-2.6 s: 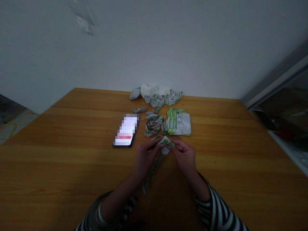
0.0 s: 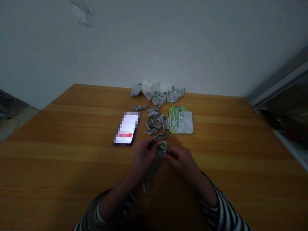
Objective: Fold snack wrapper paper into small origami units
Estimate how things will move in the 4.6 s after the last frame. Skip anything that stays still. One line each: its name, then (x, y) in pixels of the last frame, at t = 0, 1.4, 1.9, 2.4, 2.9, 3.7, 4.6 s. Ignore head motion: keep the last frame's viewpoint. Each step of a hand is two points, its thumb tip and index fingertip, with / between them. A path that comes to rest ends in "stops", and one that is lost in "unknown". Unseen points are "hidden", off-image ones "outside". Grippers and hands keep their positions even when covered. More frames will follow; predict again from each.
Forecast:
green and white folded snack wrapper: (162, 148) (171, 147) (161, 150) (168, 144) (169, 146) (169, 141) (164, 146)
left hand: (161, 143)/(161, 145) (163, 142)/(167, 139) (158, 139)/(162, 137) (164, 141)/(165, 140) (165, 146)/(169, 144) (166, 142)/(164, 137) (165, 144)/(166, 144)
right hand: (164, 155)/(166, 158) (172, 146)/(176, 157) (163, 159)/(160, 153) (171, 145)/(172, 150) (170, 147)/(170, 145) (173, 142)/(175, 146) (166, 146)/(169, 145)

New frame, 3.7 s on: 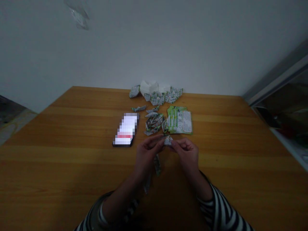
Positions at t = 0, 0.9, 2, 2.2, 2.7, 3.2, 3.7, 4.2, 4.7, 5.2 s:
green and white folded snack wrapper: (168, 141) (163, 146) (167, 145) (173, 143) (172, 143) (164, 147) (161, 146) (168, 148) stops
left hand: (165, 142)/(164, 137) (164, 143)/(166, 144) (166, 144)/(166, 138) (169, 148)/(172, 140) (170, 150)/(174, 147) (164, 147)/(168, 139) (162, 142)/(160, 135) (166, 147)/(167, 146) (160, 150)/(164, 151) (164, 148)/(167, 144)
right hand: (172, 142)/(174, 146) (165, 146)/(169, 144) (169, 143)/(168, 151) (170, 144)/(171, 145) (169, 145)/(165, 135) (169, 148)/(164, 141) (168, 149)/(165, 148) (165, 149)/(160, 150) (163, 152)/(160, 154) (167, 147)/(162, 141)

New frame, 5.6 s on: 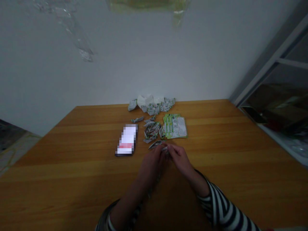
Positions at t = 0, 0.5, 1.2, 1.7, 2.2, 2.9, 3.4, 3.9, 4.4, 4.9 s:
left hand: (165, 152)/(167, 149) (163, 153)/(164, 148) (161, 151)/(161, 148) (163, 153)/(159, 153) (162, 153)/(160, 153) (162, 154)/(164, 151) (163, 154)/(165, 149) (163, 154)/(167, 147) (162, 153)/(165, 148) (162, 151)/(163, 152)
right hand: (168, 145)/(160, 145) (167, 147)/(162, 153) (167, 157)/(163, 147) (168, 152)/(165, 152) (171, 152)/(169, 151) (172, 151)/(169, 148) (170, 154)/(165, 156) (172, 149)/(167, 153) (171, 152)/(166, 150) (170, 151)/(167, 152)

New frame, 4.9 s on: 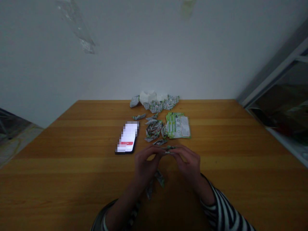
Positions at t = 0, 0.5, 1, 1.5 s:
left hand: (164, 152)/(165, 153) (165, 152)/(166, 149) (167, 152)/(166, 150) (159, 146)/(161, 137)
right hand: (173, 152)/(169, 153) (170, 151)/(170, 145) (171, 149)/(168, 150) (174, 145)/(172, 139)

